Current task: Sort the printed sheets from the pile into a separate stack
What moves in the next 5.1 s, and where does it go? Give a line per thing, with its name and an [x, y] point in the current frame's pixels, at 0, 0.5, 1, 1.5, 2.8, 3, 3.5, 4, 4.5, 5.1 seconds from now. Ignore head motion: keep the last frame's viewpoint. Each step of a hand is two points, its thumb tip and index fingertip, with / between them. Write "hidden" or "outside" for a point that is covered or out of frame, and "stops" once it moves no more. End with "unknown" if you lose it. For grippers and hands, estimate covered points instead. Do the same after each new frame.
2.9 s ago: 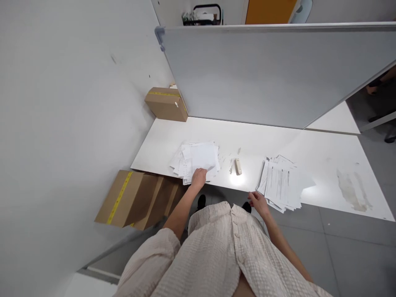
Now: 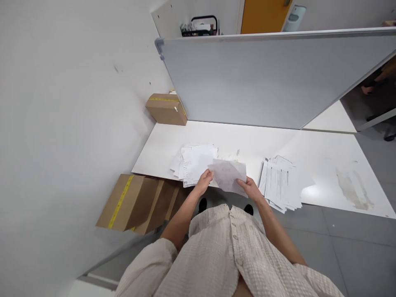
white printed sheets: [229, 176] [240, 176] [239, 176] [237, 176] [235, 181] [235, 181] [234, 179] [240, 187] [260, 196] [257, 186]
left hand: [214, 172]/[215, 169] [224, 173]/[228, 171] [224, 173]/[228, 170] [224, 172]/[226, 170] [221, 175]/[222, 173] [221, 175]/[223, 174] [220, 175]/[222, 174] [225, 173]/[222, 176] [236, 188]/[235, 187] [235, 178]/[238, 172]
right hand: [238, 180]/[235, 178] [245, 180]/[243, 177] [245, 178]/[244, 176] [247, 176]/[245, 174] [250, 185]/[249, 183] [250, 185]/[248, 183] [249, 184]/[248, 182] [254, 192]/[253, 194] [270, 205]/[271, 205] [261, 198]/[264, 198]

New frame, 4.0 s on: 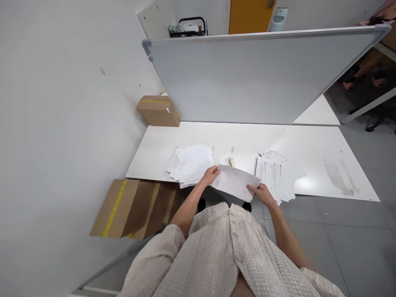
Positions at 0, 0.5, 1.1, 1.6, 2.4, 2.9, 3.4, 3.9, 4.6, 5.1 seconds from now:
white printed sheets: [236, 182] [255, 190] [252, 181] [252, 182] [275, 178] stops
plain white sheets: [197, 161] [197, 161] [197, 161] [197, 161] [197, 161] [194, 158] [216, 172] [227, 175] [219, 172] [224, 171]
left hand: [220, 171]/[218, 173] [232, 184]/[232, 184] [230, 175]/[233, 169] [229, 177]/[234, 171] [207, 176]/[205, 168] [198, 169]/[200, 173] [211, 179]/[213, 178] [198, 172]/[200, 171] [218, 192]/[223, 192] [218, 175]/[212, 162]
right hand: [249, 187]/[249, 189] [266, 198]/[266, 198] [257, 192]/[259, 193] [256, 192]/[258, 192] [271, 195]/[270, 201] [228, 178]/[228, 182] [224, 177]/[224, 177] [234, 177]/[233, 175] [228, 170]/[223, 174] [242, 180]/[237, 177]

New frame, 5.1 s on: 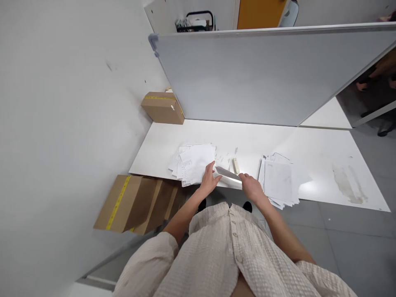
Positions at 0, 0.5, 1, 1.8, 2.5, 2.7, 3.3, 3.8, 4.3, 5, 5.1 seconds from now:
plain white sheets: [228, 173] [229, 176] [230, 177] [234, 171] [236, 179] [237, 176] [246, 179] [256, 189] [254, 184] [273, 181] [278, 180]
left hand: [221, 176]/[215, 163] [220, 174]/[221, 164] [222, 174]/[224, 165] [221, 168]/[219, 162] [224, 173]/[228, 172] [224, 172]/[227, 172] [231, 172]/[231, 175] [232, 178]/[234, 172] [231, 177]/[238, 171] [228, 176]/[232, 170] [222, 174]/[225, 169]
right hand: [245, 182]/[240, 179] [244, 182]/[243, 180] [245, 182]/[241, 179] [245, 174]/[242, 173] [244, 178]/[242, 177] [244, 178]/[243, 177] [260, 185]/[258, 186] [265, 198]/[265, 200] [261, 192]/[260, 193] [280, 192]/[279, 192] [286, 191]/[285, 191]

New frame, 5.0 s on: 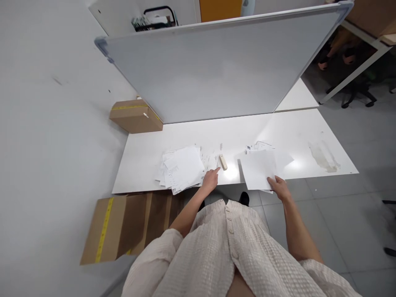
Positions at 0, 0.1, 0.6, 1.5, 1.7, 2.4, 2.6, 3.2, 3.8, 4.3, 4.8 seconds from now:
plain white sheets: [258, 170] [263, 168] [268, 166] stops
white sheets with faint print: [187, 165] [187, 165] [187, 164] [215, 171] [221, 174] [209, 174] [212, 176] [214, 172] [215, 171] [218, 168] [224, 173]
left hand: [216, 174]/[219, 167] [210, 174]/[212, 168] [193, 179]/[187, 170] [200, 190]/[196, 180] [191, 187]/[189, 178] [200, 191]/[204, 186] [210, 197]/[214, 193] [208, 175]/[205, 166] [208, 174]/[207, 164] [208, 172]/[207, 167] [210, 174]/[213, 169]
right hand: [267, 178]/[267, 179] [272, 177]/[271, 177] [257, 175]/[260, 170] [218, 174]/[218, 173] [224, 174]/[224, 173] [218, 171]/[216, 173] [215, 175]/[214, 174] [227, 176]/[225, 174] [224, 173]/[224, 172] [226, 171]/[225, 171] [229, 174]/[226, 171]

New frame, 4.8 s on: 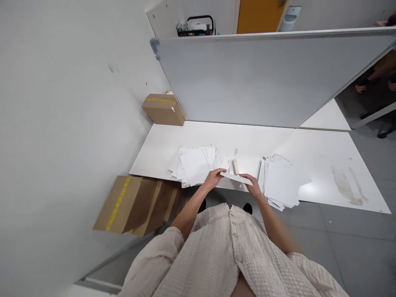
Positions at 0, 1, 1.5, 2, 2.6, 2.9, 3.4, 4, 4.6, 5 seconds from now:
white sheets with faint print: [236, 177] [240, 177] [260, 194] [252, 186] [254, 186] [279, 183] stops
white sheets with printed tables: [195, 164] [195, 164] [195, 164] [195, 164] [195, 164] [195, 164] [196, 163] [218, 177] [231, 176] [228, 177]
left hand: [223, 175]/[227, 171] [228, 173]/[229, 176] [232, 179]/[235, 172] [232, 178]/[237, 171] [232, 179]/[237, 171] [212, 178]/[211, 169] [200, 182]/[200, 175] [215, 193]/[218, 191] [198, 183]/[200, 174] [193, 175]/[193, 179]
right hand: [242, 180]/[239, 176] [251, 181]/[249, 180] [268, 198]/[268, 200] [257, 189]/[257, 190] [262, 189]/[262, 190] [286, 188]/[286, 187] [266, 179]/[268, 176] [223, 178]/[223, 179] [238, 179]/[237, 178] [235, 178]/[234, 177]

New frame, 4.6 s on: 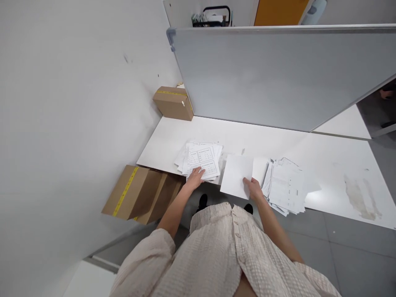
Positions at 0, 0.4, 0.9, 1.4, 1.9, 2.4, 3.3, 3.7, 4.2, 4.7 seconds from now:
white sheets with printed tables: [236, 176] [234, 176] [233, 176] [225, 173] [236, 173] [232, 175] [239, 174] [244, 175] [243, 174] [251, 181]
left hand: [203, 180]/[205, 171] [198, 171]/[199, 175] [199, 168]/[197, 176] [218, 187]/[223, 184] [220, 176]/[219, 171] [227, 175]/[223, 166] [227, 169]/[225, 163] [229, 171]/[232, 170] [230, 173]/[231, 175] [235, 175]/[237, 176]
right hand: [243, 179]/[243, 179] [241, 179]/[240, 177] [240, 178]/[239, 176] [238, 172]/[233, 174] [245, 178]/[241, 175] [246, 182]/[244, 180] [249, 176]/[246, 174] [249, 179]/[246, 178] [247, 178]/[245, 177] [262, 187]/[260, 187]

